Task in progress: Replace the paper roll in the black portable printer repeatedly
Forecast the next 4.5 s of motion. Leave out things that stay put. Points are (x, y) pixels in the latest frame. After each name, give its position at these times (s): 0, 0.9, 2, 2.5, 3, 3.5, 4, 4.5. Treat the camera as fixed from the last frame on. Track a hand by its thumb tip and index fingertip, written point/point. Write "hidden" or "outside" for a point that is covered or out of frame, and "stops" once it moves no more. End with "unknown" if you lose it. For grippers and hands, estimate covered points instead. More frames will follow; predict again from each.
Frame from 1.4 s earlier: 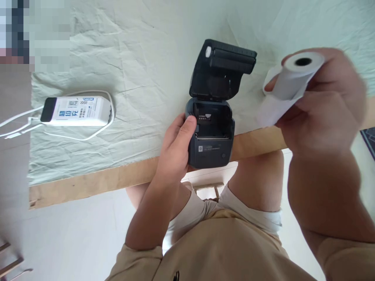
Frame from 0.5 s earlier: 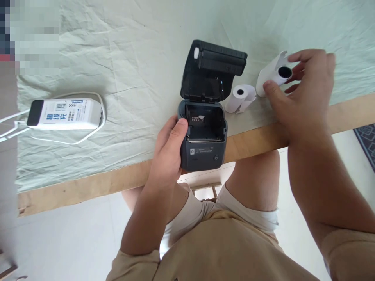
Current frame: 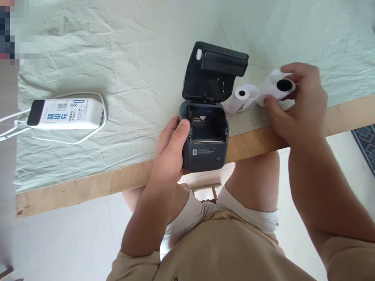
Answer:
white paper roll with wide black core: (277, 87) (255, 116) (207, 135) (208, 148) (208, 148) (208, 148) (209, 128) (321, 87)
left hand: (186, 115)/(195, 123) (189, 115)/(197, 124) (209, 138)/(189, 106) (203, 127)/(195, 115) (180, 108)/(197, 108) (174, 106)/(193, 124) (187, 116)/(200, 120) (181, 115)/(199, 122)
right hand: (265, 106)/(271, 76) (246, 133)/(246, 108) (229, 117)/(235, 83) (219, 138)/(229, 102) (217, 134)/(224, 100) (223, 138)/(238, 108) (216, 127)/(204, 119) (301, 84)/(294, 86)

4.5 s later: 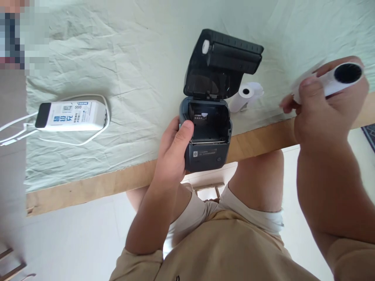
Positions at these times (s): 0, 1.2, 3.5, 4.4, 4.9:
black portable printer: (207, 126) (203, 135) (203, 132) (202, 129) (205, 126)
white paper roll with narrow core: (243, 97) (221, 120) (207, 151) (217, 124) (253, 93)
white paper roll with wide black core: (329, 82) (290, 79) stops
left hand: (183, 115)/(201, 121) (185, 115)/(199, 122) (173, 111)/(191, 118) (191, 117)/(196, 118) (192, 113)/(196, 116)
right hand: (307, 79)/(299, 82) (218, 121)/(211, 118) (214, 139)/(218, 102) (221, 128)/(208, 100) (229, 107)/(240, 86)

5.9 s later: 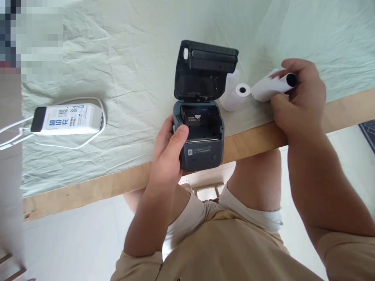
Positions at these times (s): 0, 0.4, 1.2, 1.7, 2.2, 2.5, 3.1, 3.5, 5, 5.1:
white paper roll with wide black core: (277, 85) (276, 84) (203, 121) (202, 134) (203, 136) (204, 151) (204, 151) (204, 151) (329, 89) (303, 94)
left hand: (186, 117)/(191, 119) (186, 116)/(191, 119) (186, 118)/(190, 116) (205, 139)/(191, 120) (204, 138)/(191, 116) (201, 133)/(189, 116) (180, 118)/(188, 117) (174, 118)/(185, 126) (182, 116)/(188, 118) (182, 115)/(188, 118)
right hand: (262, 94)/(275, 64) (255, 97)/(270, 67) (212, 119)/(205, 121) (210, 160)/(209, 162) (265, 86)/(267, 79) (221, 127)/(240, 142) (208, 130)/(235, 143) (210, 141)/(239, 141) (329, 83)/(272, 80) (300, 90)/(284, 93)

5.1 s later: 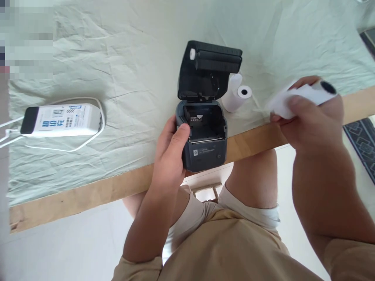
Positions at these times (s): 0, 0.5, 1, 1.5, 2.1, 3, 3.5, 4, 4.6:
white paper roll with narrow core: (238, 97) (238, 97) (237, 107) (237, 106) (254, 94) (207, 134) (208, 135) (219, 156) (214, 155)
white paper roll with wide black core: (305, 96) (272, 87) stops
left hand: (189, 116)/(193, 119) (186, 116)/(194, 117) (186, 116)/(194, 116) (186, 117)/(194, 117) (187, 117)/(196, 120) (203, 125)/(197, 125) (215, 142)/(181, 104) (217, 144)/(189, 109) (207, 132)/(197, 118)
right hand: (301, 92)/(283, 95) (257, 99)/(269, 74) (237, 115)/(231, 94) (235, 117)/(229, 93) (247, 109)/(254, 77) (215, 143)/(214, 155) (226, 111)/(239, 75) (218, 130)/(213, 101) (211, 137)/(208, 103)

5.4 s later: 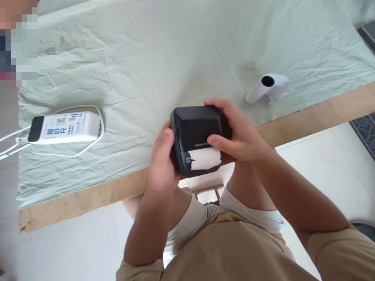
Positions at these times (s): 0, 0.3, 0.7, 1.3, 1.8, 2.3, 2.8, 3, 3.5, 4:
white paper roll with narrow core: (205, 159) (205, 159) (205, 159) (205, 131) (265, 113) (237, 107) stops
white paper roll with wide black core: (261, 88) (261, 88) (261, 88) (261, 88) (261, 88) (261, 88) (264, 92) (262, 89) (268, 91) (296, 81)
left hand: (175, 120)/(188, 123) (173, 121)/(185, 126) (177, 122)/(185, 131) (173, 123)/(188, 129) (171, 124)/(189, 130) (171, 124)/(188, 130) (171, 123)/(188, 127) (171, 123)/(187, 126) (172, 123)/(186, 127) (172, 122)/(188, 130)
right hand: (203, 140)/(200, 108) (207, 143)/(208, 107) (222, 112)/(231, 110) (209, 136)/(196, 125) (237, 117)/(250, 114) (254, 110)/(267, 92) (259, 111)/(256, 87) (256, 106)/(258, 83) (258, 106)/(263, 75) (267, 91)/(299, 61)

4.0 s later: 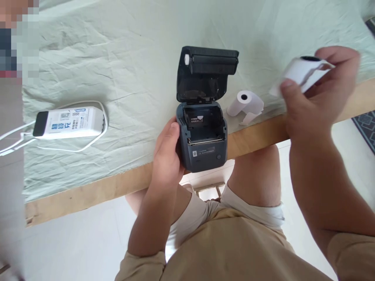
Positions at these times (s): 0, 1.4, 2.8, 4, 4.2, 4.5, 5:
white paper roll with wide black core: (302, 75) (212, 152) (209, 149) stops
left hand: (176, 116)/(192, 124) (208, 140)/(187, 112) (201, 123)/(198, 123) (199, 119)/(200, 123) (200, 120)/(199, 124) (200, 124)/(200, 117) (180, 117)/(199, 101)
right hand: (272, 86)/(304, 55) (237, 127)/(241, 122) (215, 128)/(232, 135) (213, 129)/(234, 138) (214, 129)/(235, 139) (214, 133)/(237, 141) (215, 130)/(241, 139)

